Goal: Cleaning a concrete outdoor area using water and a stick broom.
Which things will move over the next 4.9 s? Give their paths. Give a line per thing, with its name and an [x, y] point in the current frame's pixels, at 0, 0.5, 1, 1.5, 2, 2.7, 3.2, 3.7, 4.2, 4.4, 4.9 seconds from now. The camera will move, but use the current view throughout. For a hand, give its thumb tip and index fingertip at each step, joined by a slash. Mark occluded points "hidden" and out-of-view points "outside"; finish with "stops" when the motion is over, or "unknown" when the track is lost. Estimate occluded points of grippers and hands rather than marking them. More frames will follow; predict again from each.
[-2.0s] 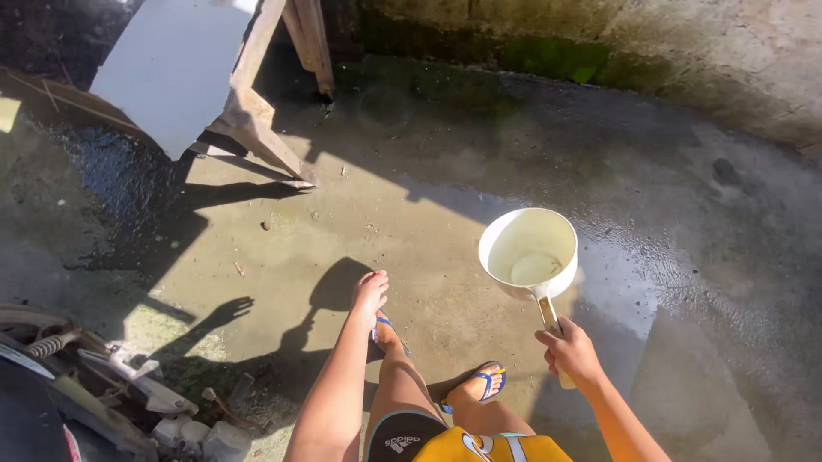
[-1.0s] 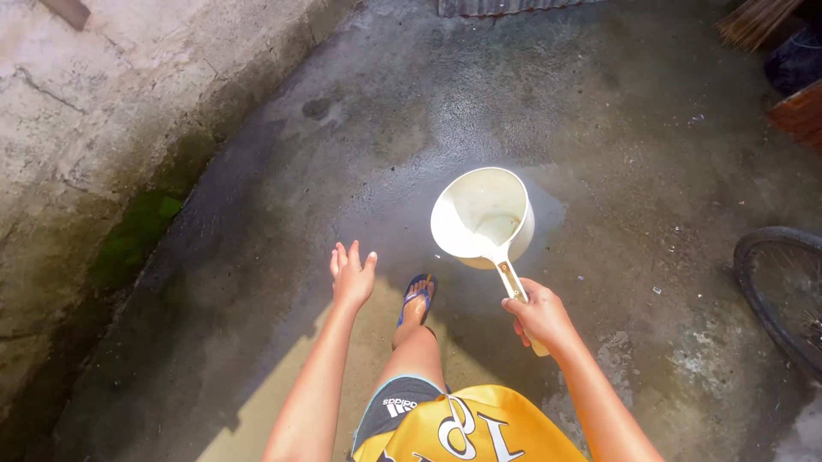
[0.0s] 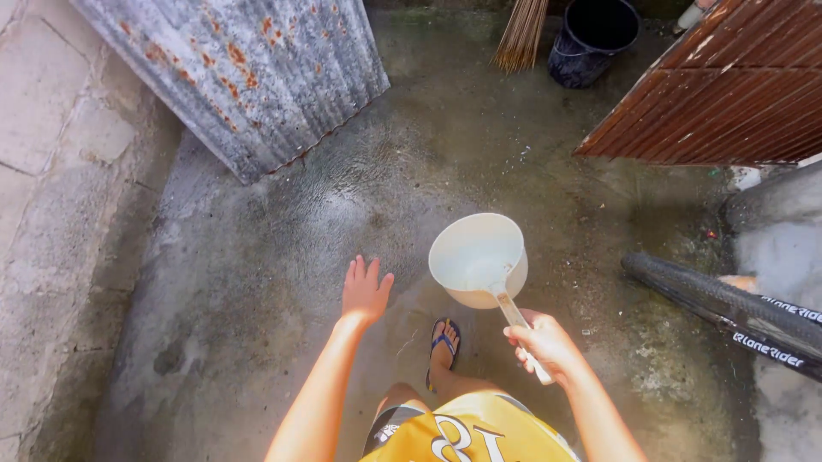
white plastic water dipper: [483, 268] [502, 132] [548, 30] outside outside [596, 29] [588, 26] [588, 26] hidden hidden hidden
brown stick broom: [523, 32] [523, 32] [523, 32] [523, 32] [523, 32] [523, 32] outside outside outside outside [394, 73]
left hand: [390, 278]/[373, 259] [415, 120]/[402, 112] outside outside outside outside outside outside outside outside [418, 60]/[394, 51]
right hand: [507, 330]/[505, 324] [515, 120]/[516, 125] outside outside outside outside outside outside outside outside [424, 41]/[417, 60]

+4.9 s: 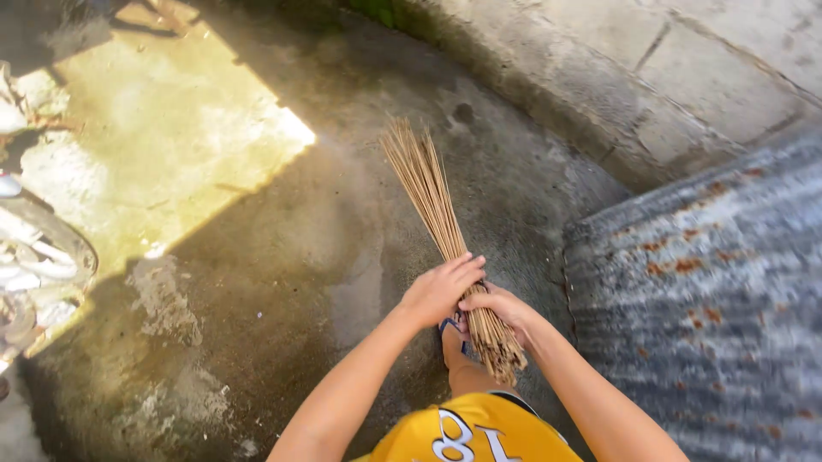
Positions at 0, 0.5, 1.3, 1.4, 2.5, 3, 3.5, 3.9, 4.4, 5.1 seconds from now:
brown stick broom: [453, 253] [393, 173] [343, 92] [339, 85] [267, 45] [258, 19] [207, 57] [256, 6] [195, 45] [174, 60]
left hand: [461, 298]/[481, 275] [384, 168]/[392, 127] [246, 69]/[233, 53] [233, 58]/[220, 44] outside outside outside outside outside outside
right hand: [463, 303]/[462, 298] [388, 156]/[391, 161] [298, 53]/[304, 61] [290, 39]/[295, 47] outside/[220, 2] outside outside outside outside outside

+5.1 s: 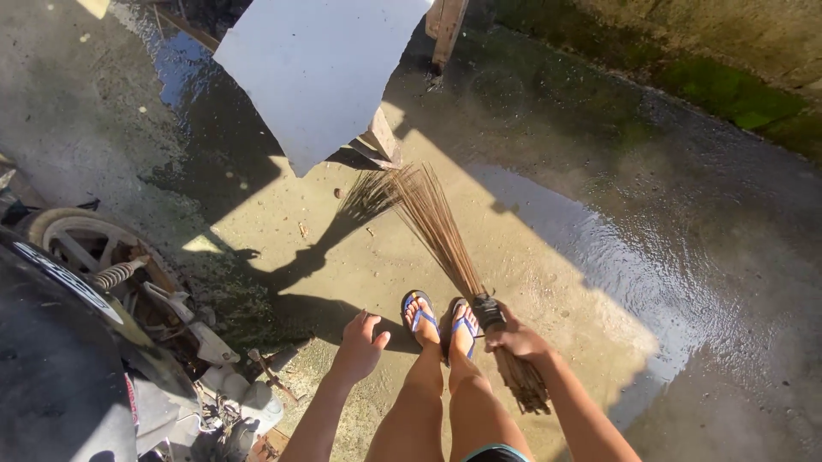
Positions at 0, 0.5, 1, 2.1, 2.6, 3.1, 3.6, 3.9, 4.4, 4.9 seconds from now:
brown stick broom: [471, 285] [472, 279] [576, 313] [393, 299] [366, 300] [520, 310] [293, 236] [161, 195] [184, 181] [213, 188]
left hand: [387, 334]/[375, 317] [401, 335]/[391, 316] [407, 311]/[403, 294] [275, 294]/[271, 284] [249, 297]/[245, 288] [281, 270]/[273, 256] [196, 231]/[192, 218] [116, 201]/[116, 193] [130, 196]/[135, 190] [144, 200]/[148, 194]
right hand: [492, 342]/[496, 299] [476, 335]/[493, 301] [563, 370]/[579, 325] [374, 333]/[384, 330] [365, 360]/[391, 321] [500, 342]/[511, 337] [267, 257]/[273, 262] [150, 231]/[177, 221] [154, 205]/[191, 209] [179, 222]/[222, 213]

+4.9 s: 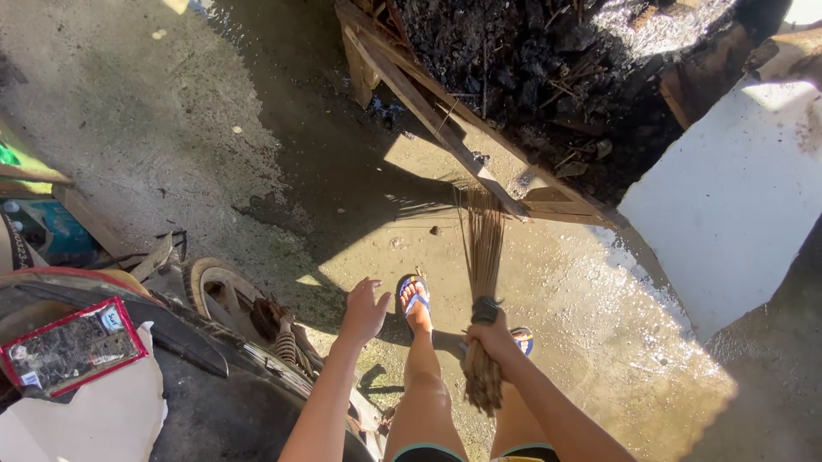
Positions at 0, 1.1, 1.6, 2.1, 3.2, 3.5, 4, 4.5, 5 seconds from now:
brown stick broom: [484, 295] [393, 300] [518, 324] [369, 256] [450, 337] [446, 281] [443, 340] [417, 270] [396, 205]
left hand: [388, 297]/[378, 285] [360, 309]/[350, 301] [357, 306]/[348, 298] [351, 327]/[340, 320] [442, 412]/[431, 412] [452, 417]/[438, 418] [452, 424]/[439, 424] [432, 387]/[418, 388] [413, 338]/[398, 337]
right hand: [467, 339]/[484, 318] [393, 316]/[393, 321] [512, 326]/[513, 340] [368, 253]/[377, 257] [473, 315]/[471, 323] [477, 291]/[488, 282] [451, 330]/[456, 326] [452, 277]/[448, 261] [402, 203]/[414, 204]

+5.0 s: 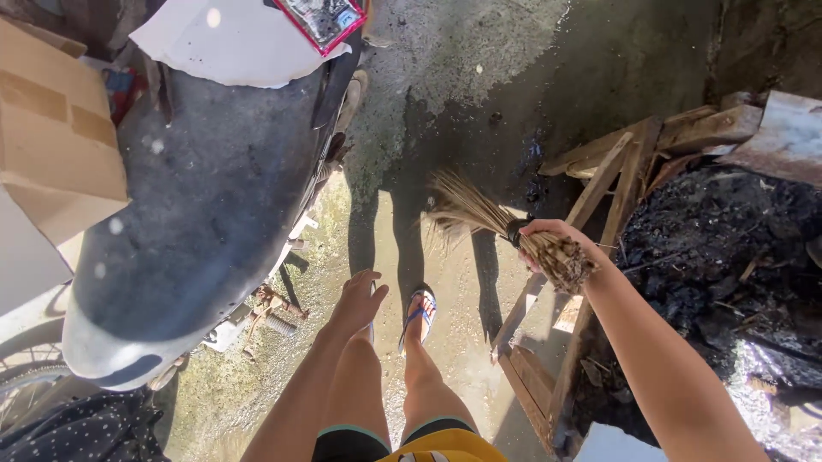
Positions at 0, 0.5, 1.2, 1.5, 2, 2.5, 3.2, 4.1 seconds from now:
brown stick broom: [511, 231] [502, 330] [464, 118] [496, 207] [514, 297] [522, 239] [486, 48] [452, 119]
left hand: [385, 289]/[378, 275] [415, 218]/[412, 211] [392, 154]/[390, 152] [403, 145]/[402, 144] [484, 71]/[484, 65] [606, 36]/[615, 34] outside outside/[601, 5]
right hand: [518, 236]/[516, 246] [497, 371]/[491, 384] [453, 120]/[442, 129] [501, 212]/[489, 218] [523, 302]/[514, 300] [516, 224]/[501, 222] [469, 4]/[459, 61] [417, 86]/[435, 132]

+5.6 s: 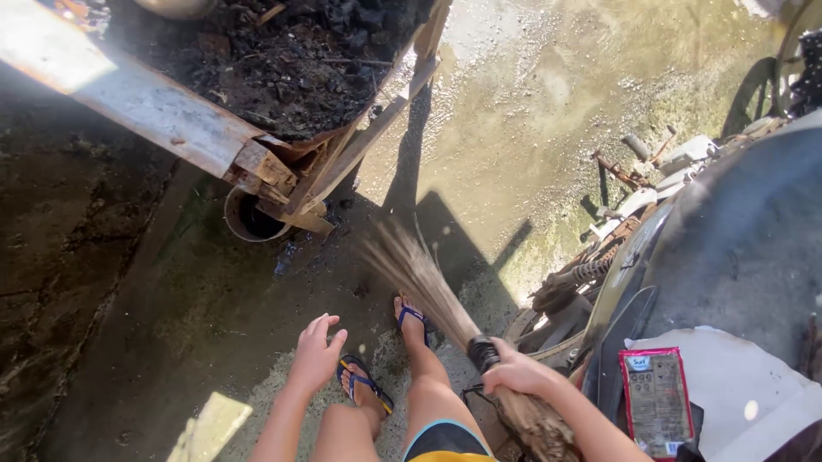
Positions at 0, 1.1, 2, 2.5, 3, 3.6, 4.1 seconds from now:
brown stick broom: [467, 336] [414, 391] [381, 365] [266, 459] outside outside outside
left hand: [342, 331]/[335, 318] [143, 437]/[131, 409] outside outside outside outside outside
right hand: [487, 387]/[492, 335] [397, 438]/[414, 416] [364, 418]/[394, 383] outside/[291, 454] outside outside outside

